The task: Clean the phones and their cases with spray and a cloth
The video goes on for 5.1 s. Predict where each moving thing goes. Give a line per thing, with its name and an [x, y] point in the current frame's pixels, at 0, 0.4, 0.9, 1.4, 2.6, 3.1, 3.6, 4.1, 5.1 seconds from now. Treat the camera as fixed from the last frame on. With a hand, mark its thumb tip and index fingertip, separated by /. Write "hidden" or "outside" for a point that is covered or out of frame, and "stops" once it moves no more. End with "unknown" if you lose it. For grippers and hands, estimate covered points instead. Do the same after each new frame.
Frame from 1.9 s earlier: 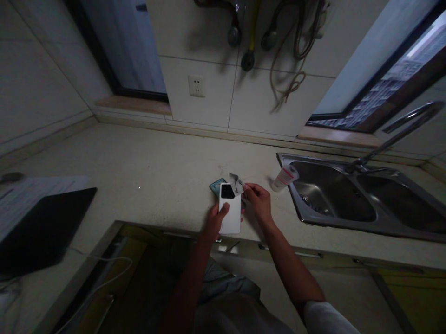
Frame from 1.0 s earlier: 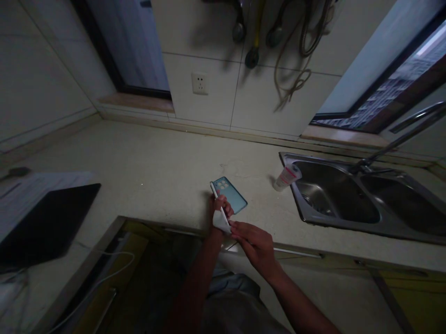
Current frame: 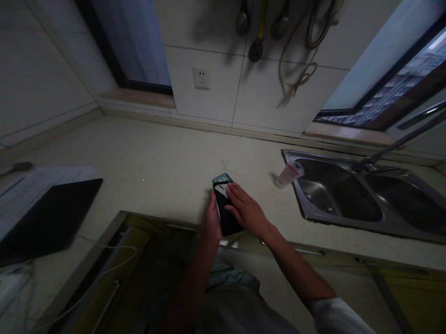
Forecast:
white smartphone with black screen: [229, 210] [225, 196] [226, 200] [227, 200] [233, 208] [220, 203] [216, 202] stops
white cleaning wipe: [223, 190] [226, 195] [238, 219] [235, 212] [258, 195] [275, 206] [276, 214] [301, 195] [303, 199]
left hand: [215, 191]/[230, 191] [213, 185]/[232, 183] [213, 185]/[229, 179] [213, 185]/[231, 182] [222, 191]/[240, 194] [208, 187]/[226, 188] [206, 185]/[221, 187] stops
right hand: [226, 207]/[223, 190] [219, 225]/[214, 203] [248, 227]/[237, 221] [244, 218]/[238, 210] [265, 199]/[265, 190] [272, 193]/[270, 200] [269, 202]/[266, 202] [290, 186]/[289, 193] [302, 188]/[306, 190]

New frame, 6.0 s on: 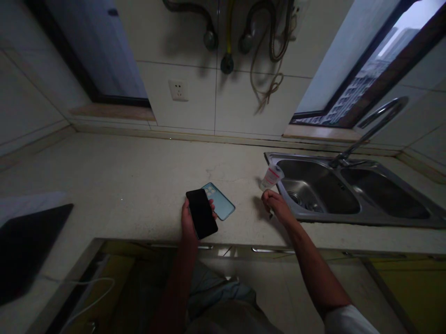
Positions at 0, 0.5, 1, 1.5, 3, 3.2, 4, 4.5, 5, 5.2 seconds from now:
white smartphone with black screen: [201, 212] [203, 213] [206, 210] [190, 213] [186, 219] stops
white cleaning wipe: [270, 212] [270, 209] [268, 198] [270, 202] [260, 208] [263, 216] [247, 235] [244, 241] [241, 239] [236, 238]
clear bottle with pink label: [272, 176] [272, 176] [273, 178] [263, 188] [256, 186] [253, 197] [221, 206] [214, 204] stops
left hand: [189, 199]/[205, 196] [192, 198]/[208, 195] [195, 195]/[212, 196] [184, 195]/[186, 201] [199, 207]/[184, 197] [199, 206]/[184, 197] [217, 200]/[220, 197] [213, 204]/[211, 195] [224, 207]/[218, 200] [225, 207]/[216, 200]
right hand: [266, 201]/[267, 201] [266, 197]/[267, 199] [266, 183]/[270, 178] [264, 181]/[262, 185] [254, 190]/[254, 188] [256, 191]/[251, 196] [236, 216]/[235, 200] [233, 219]/[230, 210] [238, 219]/[230, 207] [236, 217]/[227, 208]

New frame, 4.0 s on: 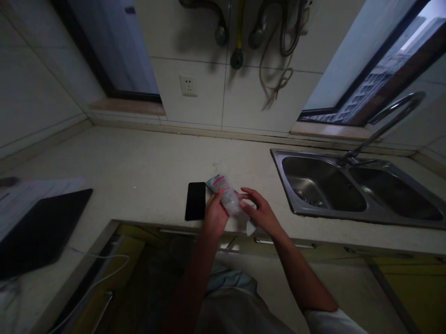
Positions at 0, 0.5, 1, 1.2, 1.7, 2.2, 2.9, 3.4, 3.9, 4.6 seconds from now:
white smartphone with black screen: [196, 200] [196, 200] [196, 200] [196, 200] [196, 200] [196, 200] [195, 199] [210, 194] [215, 191] [221, 187]
light blue phone case: [213, 183] [213, 183] [213, 183] [213, 183] [213, 183] [213, 183] [213, 183] [213, 183] [227, 190] [227, 182]
white cleaning wipe: [249, 223] [247, 228] [244, 227] [240, 225] [244, 226] [273, 215] [271, 199] [268, 199] [271, 195] [271, 195]
clear bottle with pink label: [226, 195] [220, 193] [221, 194] [220, 194] [218, 193] [252, 180] [270, 181] [268, 179] stops
left hand: [222, 189]/[226, 187] [219, 192]/[217, 184] [230, 194]/[224, 189] [230, 195]/[222, 189] [224, 191]/[217, 186] [217, 187]/[217, 185] [202, 199]/[187, 190] [222, 191]/[207, 183] unknown
right hand: [240, 204]/[239, 190] [237, 207]/[234, 200] [241, 208]/[234, 197] [240, 206]/[232, 198] [238, 206]/[231, 200] [263, 193]/[256, 196] [259, 189]/[263, 185] [265, 187]/[270, 181] [233, 196]/[234, 193] [230, 194]/[229, 190]

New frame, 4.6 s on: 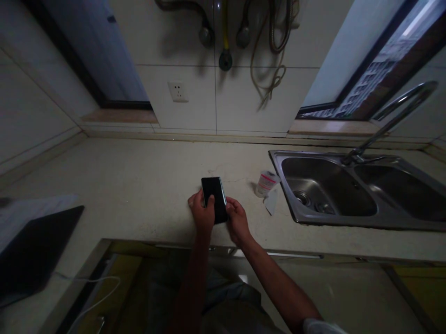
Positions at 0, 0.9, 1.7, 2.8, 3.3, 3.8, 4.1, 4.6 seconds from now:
white smartphone with black screen: [214, 199] [223, 214] [219, 210] [210, 204] [207, 205] stops
light blue phone case: [217, 199] [223, 216] [219, 212] [210, 207] stops
left hand: [210, 196]/[204, 191] [210, 194]/[212, 196] [219, 211]/[217, 201] [210, 205]/[208, 208] [206, 203]/[198, 206] [194, 205]/[197, 205] [189, 210]/[192, 206] [189, 212]/[192, 208]
right hand: [225, 205]/[225, 200] [227, 214]/[224, 209] [223, 220]/[224, 213] [212, 214]/[222, 214] [208, 214]/[216, 212] [220, 207]/[220, 211] [243, 212]/[243, 217] [261, 207]/[260, 204]

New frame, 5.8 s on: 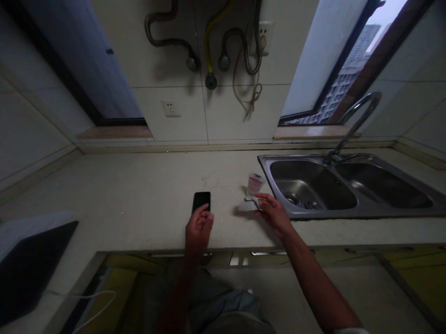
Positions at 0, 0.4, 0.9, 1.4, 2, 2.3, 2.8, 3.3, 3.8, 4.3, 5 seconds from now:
white cleaning wipe: [247, 205] [234, 213] [245, 213] [247, 212] [254, 211] [259, 210] stops
left hand: [211, 214]/[207, 206] [232, 209]/[228, 202] [245, 216]/[239, 199] [237, 211]/[236, 204] [202, 211]/[202, 205] [208, 213]/[193, 203] [209, 215]/[197, 204] [216, 207]/[198, 196] [206, 205]/[200, 203] [204, 204]/[201, 204] [205, 203]/[205, 205]
right hand: [258, 203]/[255, 196] [244, 212]/[241, 204] [249, 213]/[252, 217] [257, 209]/[260, 215] [260, 207]/[261, 209] [267, 205]/[272, 202] [229, 223]/[225, 223] [224, 223]/[226, 221] [218, 226]/[215, 219] [218, 223]/[216, 220] [219, 229]/[220, 222]

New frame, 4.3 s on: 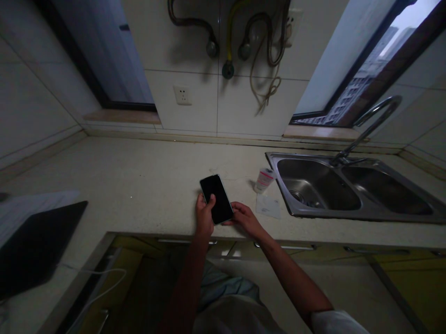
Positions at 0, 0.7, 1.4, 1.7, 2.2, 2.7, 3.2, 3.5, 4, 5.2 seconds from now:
light blue phone case: [217, 199] [219, 200] [221, 196] [221, 194] [220, 192] [222, 192] [216, 192] [219, 192] [221, 193] [221, 189]
left hand: [217, 194]/[211, 194] [217, 193]/[215, 195] [219, 189]/[217, 192] [219, 186]/[217, 190] [216, 186]/[214, 190] [217, 187]/[218, 190] [210, 187]/[212, 190] [213, 187]/[214, 189] [215, 186]/[216, 190] unknown
right hand: [228, 213]/[226, 210] [230, 219]/[230, 213] [231, 217]/[233, 211] [233, 210]/[231, 206] [239, 197]/[233, 203] [240, 197]/[234, 201] [234, 202]/[227, 203] [234, 203]/[227, 203] [232, 212]/[226, 203] [238, 209]/[228, 201]

